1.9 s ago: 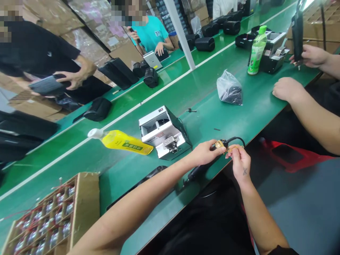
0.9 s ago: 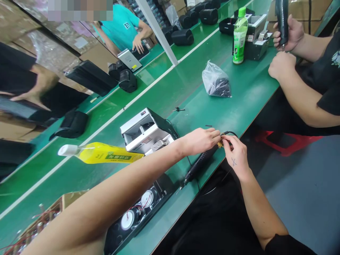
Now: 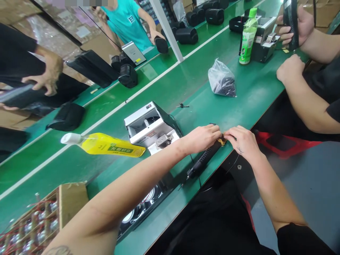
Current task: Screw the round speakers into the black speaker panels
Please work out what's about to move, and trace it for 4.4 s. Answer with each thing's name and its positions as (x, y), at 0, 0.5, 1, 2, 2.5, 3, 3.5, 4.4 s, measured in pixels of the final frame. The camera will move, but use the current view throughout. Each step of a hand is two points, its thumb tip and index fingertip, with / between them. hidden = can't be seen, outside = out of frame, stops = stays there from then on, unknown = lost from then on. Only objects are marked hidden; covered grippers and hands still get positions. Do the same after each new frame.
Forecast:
left hand: (218, 139)/(217, 140) (218, 138)/(215, 139) (221, 137)/(219, 137) (219, 131)/(218, 131) (216, 139)/(218, 137) (219, 136)/(219, 135) (215, 138)/(214, 136) (214, 155)/(207, 147)
right hand: (223, 136)/(226, 134) (220, 136)/(222, 133) (221, 134)/(224, 131) (218, 135)/(221, 131) (219, 132)/(221, 129) (218, 128)/(220, 125) unknown

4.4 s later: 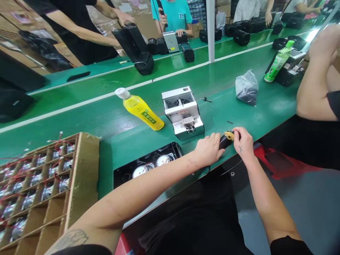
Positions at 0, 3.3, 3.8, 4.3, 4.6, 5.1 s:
black electric screwdriver: (215, 149) hidden hidden (168, 111) (155, 111) (147, 111)
black panel with two round speakers: (149, 168) (148, 161) (150, 162) (152, 162) stops
left hand: (223, 150)/(219, 142) (168, 177)/(173, 157) (166, 181)/(175, 156) stops

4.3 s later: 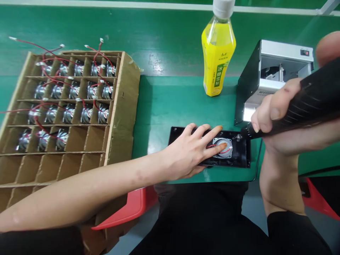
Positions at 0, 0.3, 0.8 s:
black electric screwdriver: (303, 103) (296, 95) (297, 91)

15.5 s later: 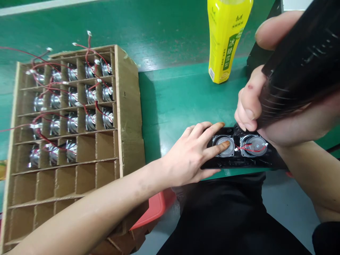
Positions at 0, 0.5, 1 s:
black electric screwdriver: (300, 67) (312, 61) hidden

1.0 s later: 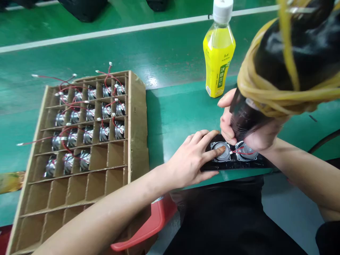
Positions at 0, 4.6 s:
black electric screwdriver: (268, 89) (260, 115)
black panel with two round speakers: (234, 152) (241, 150)
left hand: (218, 172)/(224, 149) (219, 144)/(225, 141)

